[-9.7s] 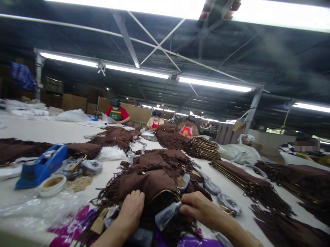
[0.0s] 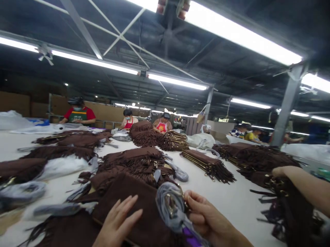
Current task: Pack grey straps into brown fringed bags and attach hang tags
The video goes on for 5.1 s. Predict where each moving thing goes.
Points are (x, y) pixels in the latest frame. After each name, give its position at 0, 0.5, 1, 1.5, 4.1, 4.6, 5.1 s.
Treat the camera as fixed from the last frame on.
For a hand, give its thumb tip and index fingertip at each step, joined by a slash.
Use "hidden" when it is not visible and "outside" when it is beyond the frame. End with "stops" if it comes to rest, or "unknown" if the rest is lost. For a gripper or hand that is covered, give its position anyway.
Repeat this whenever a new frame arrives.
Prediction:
brown fringed bag with gold zipper: (135, 206) (135, 206) (135, 206) (135, 206) (135, 206) (144, 214) (136, 223)
coiled grey strap with gold clasps: (173, 208) outside outside outside hidden hidden hidden
left hand: outside/(146, 216) outside outside outside outside (107, 225)/(117, 213) (114, 197)/(105, 208)
right hand: (184, 196)/(186, 203) outside outside outside unknown

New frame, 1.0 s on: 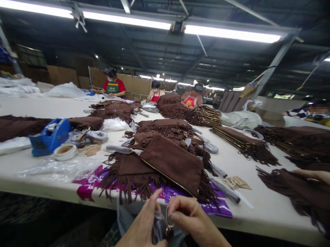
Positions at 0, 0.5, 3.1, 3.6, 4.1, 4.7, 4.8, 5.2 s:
coiled grey strap with gold clasps: (162, 232) (161, 223) hidden hidden hidden hidden hidden hidden
left hand: (159, 238)/(163, 195) (158, 212)/(164, 219) (177, 205)/(180, 200) (151, 164)/(158, 159) (157, 148)/(151, 153) (152, 149)/(149, 155) (151, 149)/(149, 155) (148, 152)/(148, 150)
right hand: (169, 213)/(171, 217) (172, 204)/(169, 210) unknown

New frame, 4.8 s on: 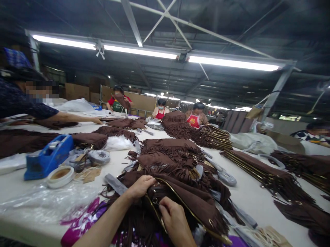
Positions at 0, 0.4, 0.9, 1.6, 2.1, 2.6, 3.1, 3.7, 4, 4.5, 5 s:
brown fringed bag with gold zipper: (183, 202) (183, 201) (183, 202) (179, 200) (177, 197) (177, 199) (177, 201) (176, 204) (177, 204) (176, 203) (182, 209)
coiled grey strap with gold clasps: hidden hidden hidden (166, 233) (163, 228) (164, 233) (165, 240) (166, 243) (167, 243) (166, 243) (160, 246)
left hand: (159, 180)/(155, 187) (154, 183)/(154, 179) (150, 193)/(153, 198) (166, 199)/(161, 202) (161, 196)/(157, 200) (162, 199)/(160, 198) (165, 201)/(162, 207) (164, 206)/(163, 214) (163, 206)/(162, 214) (163, 208)/(160, 217) (163, 204)/(164, 213)
right hand: (161, 205)/(160, 213) (154, 198)/(155, 208) (154, 198)/(156, 208) (168, 178)/(165, 181) (165, 192)/(162, 188) (166, 196)/(161, 194) (169, 199)/(168, 202) (167, 202)/(166, 207) (168, 203)/(167, 208) (165, 207)/(164, 214) outside/(159, 246)

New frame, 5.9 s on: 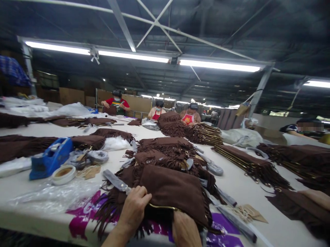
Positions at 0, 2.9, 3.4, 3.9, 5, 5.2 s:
brown fringed bag with gold zipper: (171, 192) (166, 191) (166, 191) hidden (156, 187) (156, 187)
brown paper hang tag with string: hidden (248, 206) (258, 178) (224, 161) hidden hidden
right hand: (173, 218)/(165, 216) (252, 204)/(253, 203) (262, 179)/(253, 177) (227, 159)/(219, 158) (152, 181)/(147, 172) (134, 188)/(133, 182)

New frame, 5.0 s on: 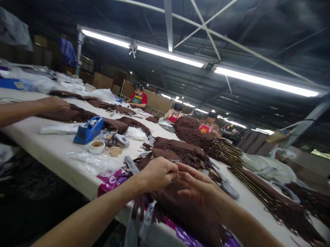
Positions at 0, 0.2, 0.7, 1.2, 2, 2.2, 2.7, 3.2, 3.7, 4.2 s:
brown paper hang tag with string: hidden hidden (152, 211) (160, 202) (163, 209) (162, 206) stops
left hand: (175, 175)/(172, 185) (165, 172)/(162, 180) (157, 176)/(155, 182) (155, 179)/(155, 184) (146, 181)/(147, 184) (148, 176)/(150, 178) (149, 173)/(151, 177) (152, 172)/(152, 175) (151, 177)/(155, 182) (152, 179)/(157, 180)
right hand: (185, 175)/(177, 167) (166, 176)/(163, 171) (160, 177)/(162, 184) (160, 180)/(159, 185) (155, 185)/(156, 192) (157, 183)/(158, 189) (155, 179)/(157, 186) (152, 177)/(150, 179) (154, 174)/(154, 179) (155, 176)/(155, 181)

